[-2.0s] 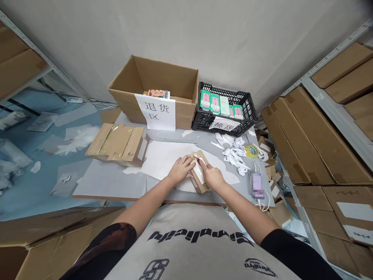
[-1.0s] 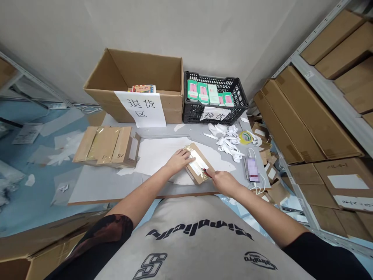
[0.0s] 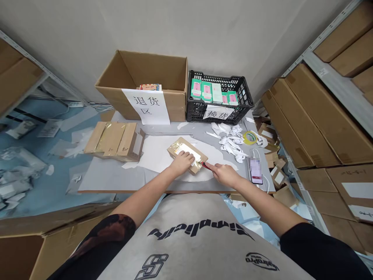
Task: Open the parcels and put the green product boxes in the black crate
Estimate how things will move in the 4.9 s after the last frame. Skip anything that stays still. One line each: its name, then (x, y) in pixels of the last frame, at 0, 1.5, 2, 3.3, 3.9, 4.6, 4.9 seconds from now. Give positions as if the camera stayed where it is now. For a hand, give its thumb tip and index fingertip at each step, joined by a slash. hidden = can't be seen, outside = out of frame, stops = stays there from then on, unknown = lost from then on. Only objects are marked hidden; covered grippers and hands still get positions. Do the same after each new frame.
red and black utility knife: (210, 167) (214, 171) (214, 172) (209, 171) (211, 173) (208, 172) (208, 175)

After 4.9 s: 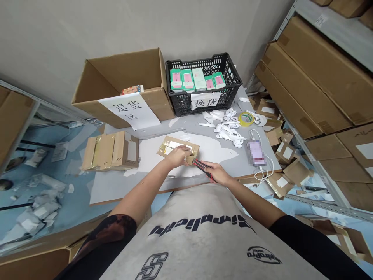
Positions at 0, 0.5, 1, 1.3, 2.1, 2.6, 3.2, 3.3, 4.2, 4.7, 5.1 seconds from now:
red and black utility knife: (203, 167) (208, 164) (208, 164) (207, 167) (207, 163) (207, 163) (206, 163) (207, 164) (212, 166) (193, 157) (194, 165)
left hand: (186, 166)/(191, 155) (189, 153)/(190, 150) (188, 152)/(193, 146) (188, 154)/(193, 146) (190, 153)/(193, 146) (191, 154)/(192, 147) (187, 152)/(192, 150) (186, 152)/(192, 149) (189, 155)/(191, 149) (170, 143)/(160, 137) (170, 168)/(179, 153)
right hand: (205, 168)/(200, 160) (210, 165)/(209, 157) (209, 165)/(209, 157) (208, 166)/(207, 158) (208, 164)/(206, 156) (208, 165)/(206, 157) (209, 164)/(205, 156) (209, 164)/(205, 156) (213, 166)/(211, 158) (194, 158)/(195, 149) (197, 169)/(192, 160)

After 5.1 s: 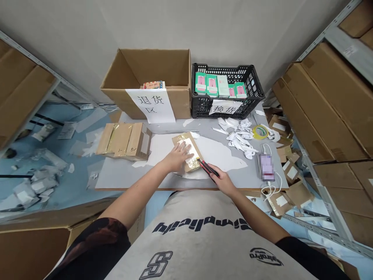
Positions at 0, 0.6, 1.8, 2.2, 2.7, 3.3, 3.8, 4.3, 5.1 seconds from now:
red and black utility knife: (209, 170) (206, 171) (211, 172) (213, 178) (209, 179) (218, 176) (215, 167) (214, 170) (214, 172)
left hand: (183, 168)/(194, 154) (186, 166)/(193, 159) (188, 162)/(195, 159) (188, 162)/(195, 158) (190, 163)/(197, 158) (202, 161)/(207, 155) (198, 163)/(202, 151) (192, 158)/(201, 151) (196, 153)/(201, 147)
right hand: (211, 174)/(207, 164) (210, 177)/(204, 166) (215, 176)/(207, 167) (214, 177)/(210, 169) (212, 181)/(208, 172) (220, 178)/(219, 169) (217, 167)/(217, 159) (216, 176)/(214, 164) (219, 182)/(211, 172)

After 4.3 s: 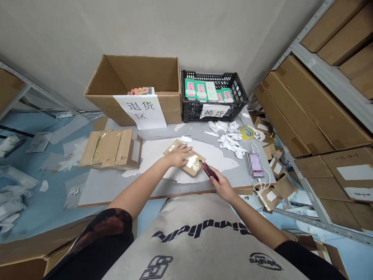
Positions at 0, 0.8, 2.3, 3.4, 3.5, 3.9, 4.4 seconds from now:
small taped cardboard parcel: (184, 157) (184, 157) (185, 159) (189, 161) (188, 159) (188, 158) (191, 150)
red and black utility knife: (209, 171) (209, 173) (215, 173) (226, 156) (231, 155) (218, 159) (214, 145)
left hand: (187, 162)/(195, 153) (190, 156)/(194, 150) (201, 162)/(204, 155) (200, 163)/(204, 157) (201, 161)/(203, 156) (177, 155)/(172, 146) (176, 152)/(173, 146)
right hand: (211, 177)/(209, 166) (215, 182)/(206, 173) (218, 183)/(211, 174) (230, 163)/(222, 158) (235, 161)/(227, 156) (216, 164)/(219, 157) (204, 153)/(209, 147)

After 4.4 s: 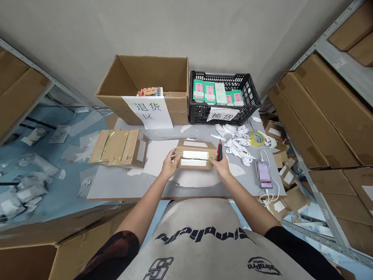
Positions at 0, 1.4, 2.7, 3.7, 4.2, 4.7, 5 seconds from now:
small taped cardboard parcel: (195, 155) (202, 157) (195, 166) (201, 165) stops
red and black utility knife: (220, 152) (225, 163) (195, 164) (208, 164) (213, 164) (224, 164) (230, 164)
left hand: (180, 156)/(177, 149) (191, 169)/(185, 156) (187, 170)/(187, 156) (187, 168)/(188, 157) (196, 172)/(200, 166) (211, 176)/(209, 167) (212, 179)/(209, 165)
right hand: (209, 159)/(214, 153) (217, 168)/(219, 163) (199, 168)/(189, 164) (214, 167)/(204, 163) (221, 168)/(212, 164) (231, 168)/(220, 164) (236, 168)/(225, 164)

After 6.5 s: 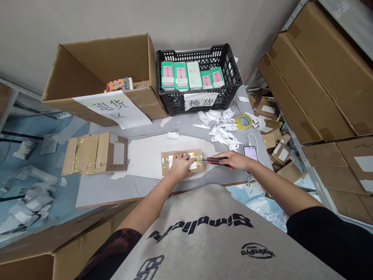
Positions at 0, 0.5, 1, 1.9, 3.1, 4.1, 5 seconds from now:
red and black utility knife: (217, 161) (218, 166) (214, 170) (207, 157) (210, 168) (209, 169) hidden
left hand: (190, 173)/(193, 163) (197, 171)/(198, 159) (193, 159)/(195, 155) (193, 159)/(200, 153) (197, 158)/(199, 153) (196, 158)/(200, 154) (182, 162)/(184, 147)
right hand: (220, 161)/(212, 157) (220, 167)/(211, 161) (215, 171)/(211, 163) (199, 164)/(210, 153) (212, 169)/(211, 162) (211, 170)/(209, 162) unknown

